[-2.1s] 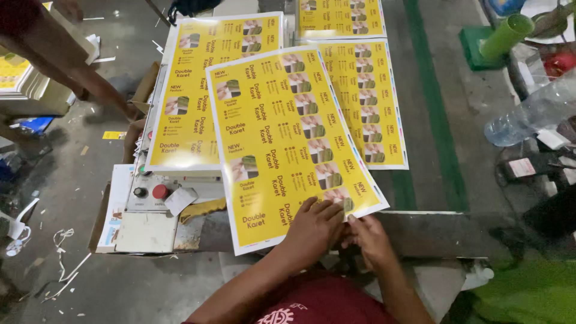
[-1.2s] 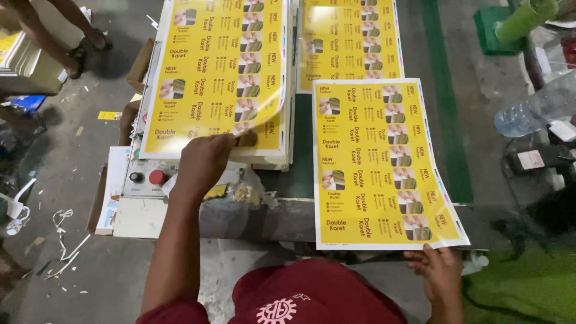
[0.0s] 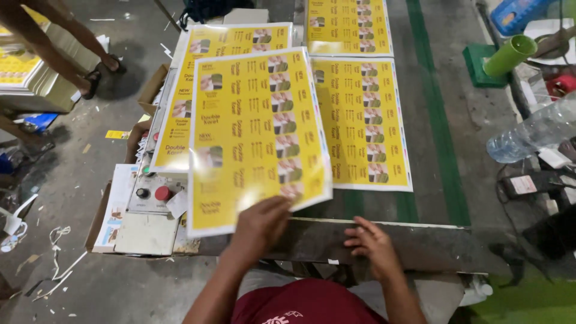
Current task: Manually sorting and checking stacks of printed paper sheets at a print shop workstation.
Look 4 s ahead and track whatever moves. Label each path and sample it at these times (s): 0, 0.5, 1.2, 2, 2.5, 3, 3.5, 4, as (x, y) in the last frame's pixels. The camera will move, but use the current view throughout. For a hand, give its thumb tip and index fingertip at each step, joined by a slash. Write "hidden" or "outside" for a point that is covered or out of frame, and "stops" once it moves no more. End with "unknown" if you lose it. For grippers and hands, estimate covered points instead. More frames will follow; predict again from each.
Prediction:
yellow printed sheet: (256, 137) (313, 156) (365, 182) (345, 60) stops
yellow printed sheet: (207, 50) (207, 50) (230, 96) (232, 117) (300, 154) (374, 176) (368, 189) (357, 149)
yellow printed sheet: hidden hidden hidden (201, 101) (201, 101) (201, 101) (228, 101) (231, 118)
left hand: (285, 217)/(288, 203) (313, 213)/(312, 207) (244, 167)/(245, 160) (260, 193)/(259, 182) (344, 240)/(345, 222) (266, 186)/(245, 156) (242, 170)/(241, 161) (244, 175)/(244, 175)
right hand: (360, 230)/(356, 220) (384, 229)/(379, 220) (423, 267)/(418, 265) (394, 230)/(395, 218) (366, 223)/(358, 220) (436, 252)/(433, 246) (426, 268)/(421, 269) (398, 213)/(397, 208)

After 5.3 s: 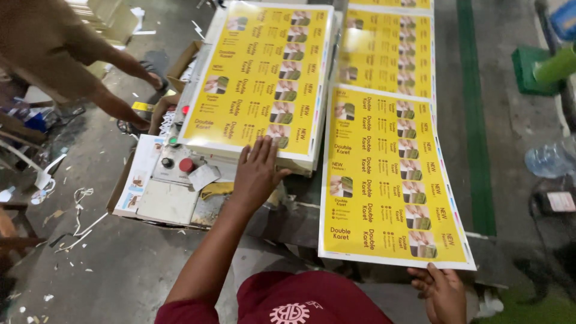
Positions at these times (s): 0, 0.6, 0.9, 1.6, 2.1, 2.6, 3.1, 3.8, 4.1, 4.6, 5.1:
yellow printed sheet: (389, 176) (384, 167) (383, 142) (389, 53) (389, 53) (389, 53) (389, 53) (389, 53) (389, 53) hidden hidden
yellow printed sheet: (261, 76) (264, 87) (272, 98) (330, 144) (387, 174) (388, 182) (384, 144) (399, 54) stops
yellow printed sheet: hidden hidden (215, 84) (215, 84) (215, 84) (274, 81) (282, 95) (350, 145) (377, 171) (400, 184) (385, 157)
yellow printed sheet: hidden hidden hidden hidden hidden hidden (260, 69) (260, 69) (260, 69) (270, 75) (277, 100)
left hand: (289, 170)/(273, 141) (279, 153)/(278, 153) (290, 166)/(289, 162) (352, 214)/(349, 200) (284, 163)/(264, 133) (266, 147)/(262, 147) (274, 164)/(273, 159) (352, 221)/(349, 205) (284, 154)/(267, 124) (262, 142)/(262, 136) (282, 167)/(281, 163)
right hand: (433, 266)/(427, 264) (413, 258)/(410, 252) (408, 223)/(407, 219) (402, 226)/(398, 217) (427, 233)/(428, 217) (430, 276)/(426, 271) (416, 224)/(410, 220) (382, 226)/(376, 217) (423, 254)/(420, 244) (422, 275)/(418, 270) (403, 237)/(401, 231)

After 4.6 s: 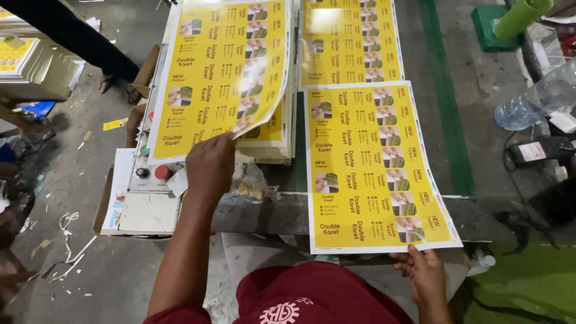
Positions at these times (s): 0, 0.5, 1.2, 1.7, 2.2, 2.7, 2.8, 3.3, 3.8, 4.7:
yellow printed sheet: (373, 164) (354, 139) (338, 32) (338, 32) (338, 32) (338, 32) (338, 32) (338, 32) (338, 32) hidden
yellow printed sheet: (223, 72) (233, 98) (297, 130) (365, 150) (367, 163) (355, 140) (354, 132) (349, 35) stops
yellow printed sheet: hidden (210, 69) (210, 69) (210, 69) (216, 72) (217, 96) (216, 96) (267, 127) (338, 147) (356, 159)
yellow printed sheet: hidden hidden hidden hidden hidden (154, 121) (154, 121) (154, 121) (154, 121) (229, 89)
left hand: (232, 142)/(231, 136) (255, 165)/(254, 160) (343, 224)/(342, 205) (264, 161)/(241, 130) (227, 135)/(226, 134) (248, 162)/(245, 157) (248, 161)/(249, 157) (327, 212)/(328, 198) (262, 151)/(262, 140) (254, 157)/(252, 156)
right hand: (413, 248)/(409, 243) (390, 214)/(387, 208) (361, 213)/(354, 205) (419, 236)/(416, 233) (419, 249)/(415, 247) (403, 218)/(402, 212) (404, 205)/(403, 201) (357, 225)/(350, 209) (407, 227)/(402, 218) (407, 244)/(403, 241)

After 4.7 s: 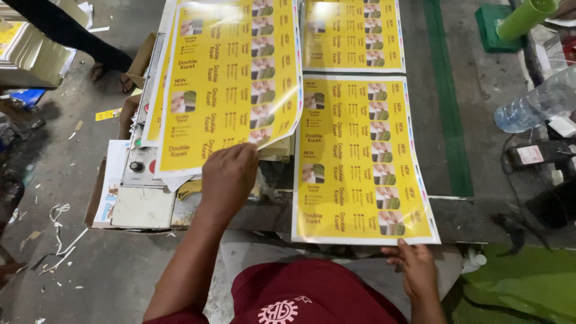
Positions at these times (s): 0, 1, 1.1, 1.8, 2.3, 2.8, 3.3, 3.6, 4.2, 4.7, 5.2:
yellow printed sheet: (358, 157) (343, 30) (343, 30) (343, 30) (343, 30) (343, 30) (343, 30) (343, 30) hidden hidden hidden
yellow printed sheet: (229, 81) (298, 128) (311, 134) (376, 165) (355, 157) (361, 25) stops
yellow printed sheet: (157, 99) (157, 99) (157, 99) (223, 71) (225, 88) (232, 114) (314, 138) (352, 155) (372, 171) (355, 137) (355, 31)
yellow printed sheet: hidden hidden hidden hidden (194, 39) (194, 39) (194, 39) (194, 39) (239, 72) (216, 105) (291, 139)
left hand: (253, 152)/(251, 151) (344, 225)/(342, 208) (327, 199)/(323, 190) (251, 152)/(244, 136) (252, 155)/(249, 147) (273, 185)/(275, 173) (336, 216)/(335, 195) (270, 151)/(259, 129) (240, 140)/(239, 140) (254, 162)/(252, 161) (353, 231)/(348, 217)
right hand: (403, 242)/(399, 239) (370, 213)/(364, 206) (387, 213)/(382, 207) (431, 246)/(429, 245) (412, 232)/(406, 233) (397, 213)/(400, 200) (376, 214)/(368, 209) (414, 229)/(410, 222) (427, 251)/(422, 248) (410, 209)/(407, 203) (361, 230)/(352, 219)

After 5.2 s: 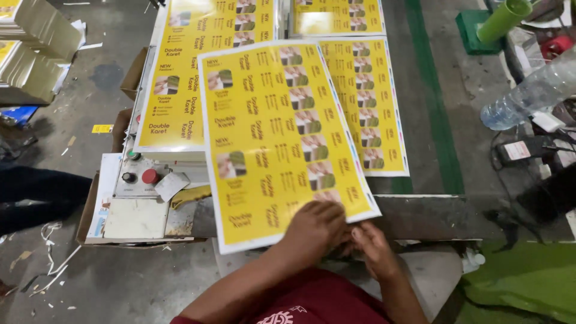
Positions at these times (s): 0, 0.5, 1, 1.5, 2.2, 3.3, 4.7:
yellow printed sheet: (279, 142) (343, 165) (360, 176) (341, 159) (331, 36) stops
yellow printed sheet: (187, 76) (187, 76) (188, 84) (202, 111) (286, 146) (369, 173) (363, 75)
yellow printed sheet: hidden hidden hidden (148, 102) (148, 102) (209, 85) (315, 153)
left hand: (347, 233)/(341, 220) (255, 154)/(245, 133) (228, 149)/(227, 144) (247, 171)/(243, 168) (334, 222)/(335, 210) (232, 145)/(227, 140) (330, 213)/(325, 199)
right hand: (356, 233)/(347, 222) (419, 236)/(414, 228) (431, 253)/(427, 252) (404, 233)/(400, 229) (352, 235)/(346, 218) (433, 259)/(426, 254) (389, 225)/(384, 217)

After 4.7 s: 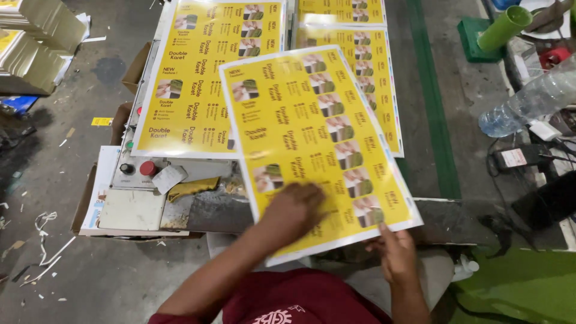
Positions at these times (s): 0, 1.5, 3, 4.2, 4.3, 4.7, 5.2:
yellow printed sheet: (313, 151) (346, 123) outside stops
yellow printed sheet: (203, 76) (217, 93) (261, 88) (347, 111) (346, 100) (355, 76) (355, 76)
yellow printed sheet: hidden (219, 2) (219, 2) (221, 102) (220, 103) (256, 124) (346, 143)
left hand: (326, 212)/(322, 198) (248, 172)/(251, 163) (309, 182)/(311, 170) (248, 176)/(249, 168) (248, 175)/(250, 167) (297, 206)/(301, 193) (273, 161)/(273, 148)
right hand: (385, 227)/(379, 220) (387, 192)/(387, 190) (325, 200)/(318, 188) (385, 173)/(385, 168) (384, 157)/(384, 154) (339, 218)/(335, 201) (403, 220)/(400, 214)

